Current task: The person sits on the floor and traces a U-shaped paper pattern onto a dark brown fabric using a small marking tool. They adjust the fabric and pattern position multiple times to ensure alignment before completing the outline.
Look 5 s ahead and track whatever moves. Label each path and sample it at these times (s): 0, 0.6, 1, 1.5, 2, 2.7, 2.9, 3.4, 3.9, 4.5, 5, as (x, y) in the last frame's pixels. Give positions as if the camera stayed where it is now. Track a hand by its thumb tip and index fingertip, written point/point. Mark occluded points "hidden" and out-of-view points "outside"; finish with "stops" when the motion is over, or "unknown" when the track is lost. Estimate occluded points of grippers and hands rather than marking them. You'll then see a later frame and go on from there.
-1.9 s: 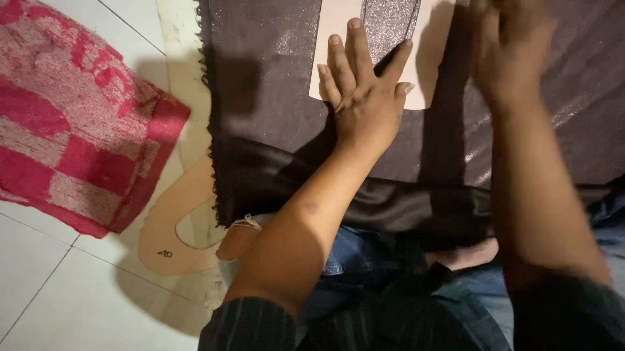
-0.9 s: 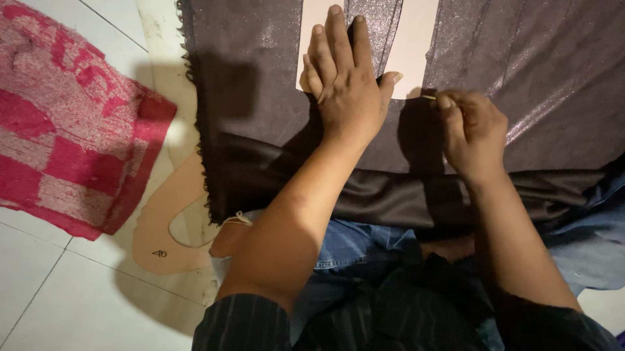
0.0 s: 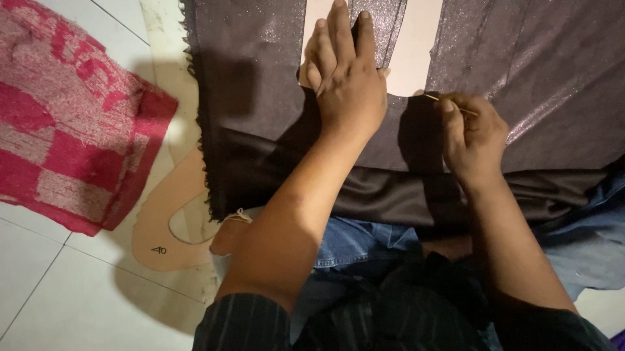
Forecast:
thin gold marking tool: (450, 104) (433, 102) (440, 103) (420, 103) (418, 104) (432, 107) (453, 104) (453, 86) (435, 100) (417, 64) (409, 96)
left hand: (384, 73)/(363, 14) (392, 76)/(363, 12) (389, 77)/(364, 13) (388, 78)/(365, 15) (387, 78)/(364, 15) (387, 78)/(363, 15) (388, 79)/(364, 16) (387, 78)/(364, 16) (377, 69)/(346, 9) (349, 48)/(335, 11) (348, 50)/(335, 12)
right hand: (450, 102)/(449, 103) (433, 102)/(433, 101) (438, 100)/(438, 98) (422, 102)/(420, 98) (412, 101)/(410, 97) (435, 107)/(438, 105) (447, 101)/(449, 102) (453, 88)/(454, 89) (430, 97)/(433, 96) (411, 70)/(414, 68) (409, 95)/(410, 92)

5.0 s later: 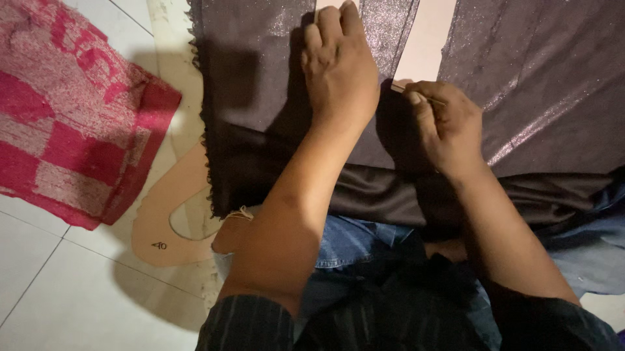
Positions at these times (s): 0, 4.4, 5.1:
thin gold marking tool: (418, 95) hidden (380, 42)
left hand: (356, 45)/(345, 5) (354, 10)/outside (357, 7)/outside

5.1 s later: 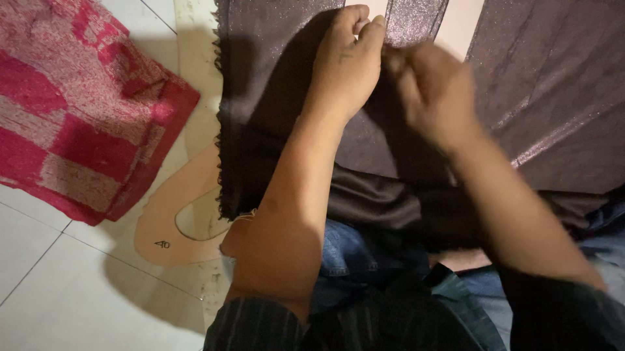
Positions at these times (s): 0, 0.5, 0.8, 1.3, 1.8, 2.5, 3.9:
thin gold marking tool: (398, 55) (395, 73) (393, 84) (387, 94) (379, 87) (348, 83) (384, 87)
left hand: (378, 19)/(362, 7) outside (366, 3)/outside outside outside/(359, 1) outside outside

